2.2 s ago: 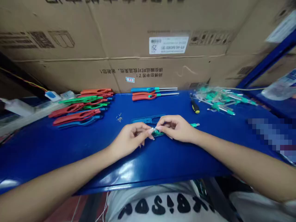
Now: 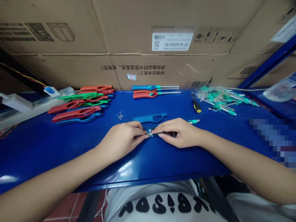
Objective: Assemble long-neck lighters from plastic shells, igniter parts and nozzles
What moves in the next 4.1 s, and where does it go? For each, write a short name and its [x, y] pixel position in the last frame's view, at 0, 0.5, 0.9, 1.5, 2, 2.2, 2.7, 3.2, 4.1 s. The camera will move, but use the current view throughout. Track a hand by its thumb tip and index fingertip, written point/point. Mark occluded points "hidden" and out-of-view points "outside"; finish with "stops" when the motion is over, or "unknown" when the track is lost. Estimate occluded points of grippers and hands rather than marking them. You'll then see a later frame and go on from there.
blue long-neck lighter body with nozzle: [157, 133] [156, 133] [156, 133] [158, 132] [159, 131] [159, 131] [159, 131] [159, 128] [158, 127]
blue plastic shell cover half: [149, 118] [149, 118] [149, 118] [149, 118] [149, 118] [149, 118] [149, 118] [148, 118] [155, 115]
left hand: [146, 136]/[147, 139] [147, 135]/[146, 137] [147, 136]/[148, 136] [147, 136]/[147, 133] [149, 139]/[159, 135] [149, 139]/[160, 135] [148, 138]/[160, 135] [148, 136]/[159, 133] [143, 124]/[152, 115]
right hand: [161, 136]/[152, 135] [161, 136]/[152, 135] [161, 136]/[152, 135] [165, 133]/[161, 132] [165, 131]/[162, 132] [166, 131]/[163, 131] [167, 130]/[164, 134] [169, 121]/[160, 120] [166, 114]/[167, 114]

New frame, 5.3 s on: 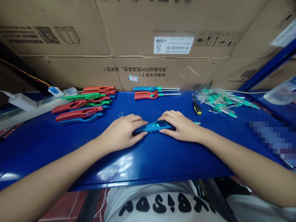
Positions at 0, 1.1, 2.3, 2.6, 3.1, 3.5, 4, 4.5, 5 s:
blue long-neck lighter body with nozzle: [156, 129] [155, 126] [155, 129] [155, 124] [156, 124] [154, 114] [157, 126] stops
blue plastic shell cover half: [153, 127] [153, 125] [152, 128] [152, 123] [154, 123] [148, 115] [153, 125] [149, 125] [152, 127]
left hand: [146, 132]/[149, 125] [146, 131]/[148, 125] [146, 132]/[152, 122] [149, 130]/[150, 117] [147, 128]/[150, 122] [142, 121]/[144, 116] [147, 130]/[151, 125] [149, 129]/[146, 133] [149, 133]/[150, 128]
right hand: [160, 131]/[157, 123] [162, 127]/[160, 124] [160, 128]/[164, 124] [165, 126]/[161, 119] [165, 128]/[161, 119] [180, 111]/[179, 110] [166, 126]/[165, 124] [166, 126]/[166, 125] [166, 127]/[168, 128]

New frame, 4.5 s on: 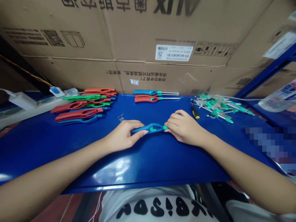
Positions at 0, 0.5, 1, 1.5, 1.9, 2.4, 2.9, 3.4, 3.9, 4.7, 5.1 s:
blue long-neck lighter body with nozzle: [155, 129] [155, 131] [158, 130] [160, 130] [164, 132] [157, 134] [165, 131] [162, 131] [162, 131] [159, 131] [156, 132]
blue plastic shell cover half: [149, 128] [152, 130] [151, 130] [153, 129] [158, 132] [154, 133] [160, 132] [158, 131] [159, 131] [156, 131] [155, 132]
black and yellow screwdriver: [195, 112] [195, 112] [194, 109] [194, 107] [169, 110] [136, 114] [167, 100] [168, 112] [168, 113] [171, 114] [166, 117]
small silver screw: hidden hidden hidden hidden hidden [119, 115] [141, 104] [148, 130] [148, 128] [152, 138] [156, 142]
left hand: [148, 132]/[146, 136] [148, 135]/[149, 131] [146, 136]/[148, 125] [143, 133]/[147, 126] [145, 137]/[152, 129] [147, 139]/[152, 132] [150, 140]/[155, 131] [152, 135]/[154, 127] [150, 131]/[151, 132] [155, 142]/[156, 143] [157, 150]/[159, 145]
right hand: [165, 129]/[166, 128] [165, 131]/[167, 131] [176, 112]/[183, 105] [197, 114]/[197, 111] [173, 106]/[171, 108] [142, 110]/[141, 111] [177, 91]/[176, 99] [175, 98]/[171, 107] [172, 102]/[172, 107] [174, 110]/[171, 109] [163, 124]/[169, 101]

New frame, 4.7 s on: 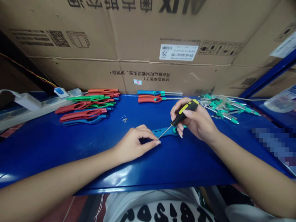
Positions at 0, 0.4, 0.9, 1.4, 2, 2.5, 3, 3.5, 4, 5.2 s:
black and yellow screwdriver: [181, 115] [178, 118] [179, 112] [177, 117] [176, 118] [176, 119] [165, 111] [169, 113] [171, 116] [164, 114]
small silver screw: [158, 139] [162, 143] [157, 132] [157, 134] [158, 136] stops
left hand: [160, 143]/[161, 144] [162, 151]/[165, 146] [157, 142]/[161, 129] [157, 143]/[160, 132] [158, 145]/[158, 137] stops
right hand: [181, 111]/[178, 110] [171, 125]/[177, 101] [172, 117]/[180, 98] [170, 124]/[177, 102] [170, 129]/[175, 101] [169, 130]/[174, 101] [165, 117]/[157, 95] [165, 115]/[162, 98] [171, 115]/[164, 96] [167, 121]/[159, 94]

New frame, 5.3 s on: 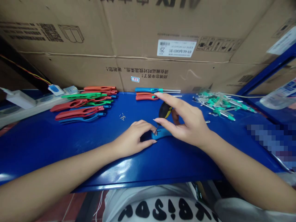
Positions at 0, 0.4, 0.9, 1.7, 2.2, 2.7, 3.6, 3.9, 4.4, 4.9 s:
black and yellow screwdriver: [164, 112] [168, 113] [166, 112] [165, 111] [169, 114] [164, 113] [168, 116] [172, 116] [166, 109] [171, 118]
right hand: [159, 121]/[155, 96] [160, 120]/[157, 100] [166, 113]/[159, 93] [168, 110]/[156, 95] [166, 114]/[158, 102] [168, 113]/[155, 94] [171, 111]/[160, 105] [167, 115]/[161, 106] [171, 102]/[158, 91] [162, 121]/[159, 110]

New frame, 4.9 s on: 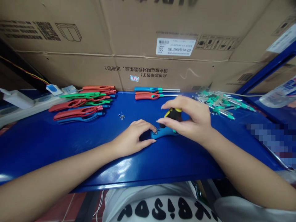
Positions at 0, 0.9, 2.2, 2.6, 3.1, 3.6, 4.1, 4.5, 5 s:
blue long-neck lighter body with nozzle: [164, 133] [165, 131] [165, 131] [165, 132] [165, 132] [165, 132] [165, 132] [165, 132] [173, 130]
black and yellow screwdriver: [170, 117] [166, 112] [166, 113] [162, 113] [161, 117] [165, 114] [160, 115] [167, 110] [203, 99]
left hand: [156, 141]/[157, 133] [156, 141]/[157, 134] [156, 141]/[156, 134] [156, 141]/[157, 134] [156, 141]/[157, 134] [156, 141]/[156, 135] [156, 141]/[157, 134] [156, 140]/[157, 130] [157, 136]/[161, 127]
right hand: [161, 121]/[158, 109] [171, 110]/[157, 96] [166, 113]/[153, 101] [167, 111]/[154, 100] [166, 113]/[151, 106] [157, 119]/[152, 107] [165, 112]/[148, 103] [162, 113]/[157, 86] [195, 100]/[194, 98]

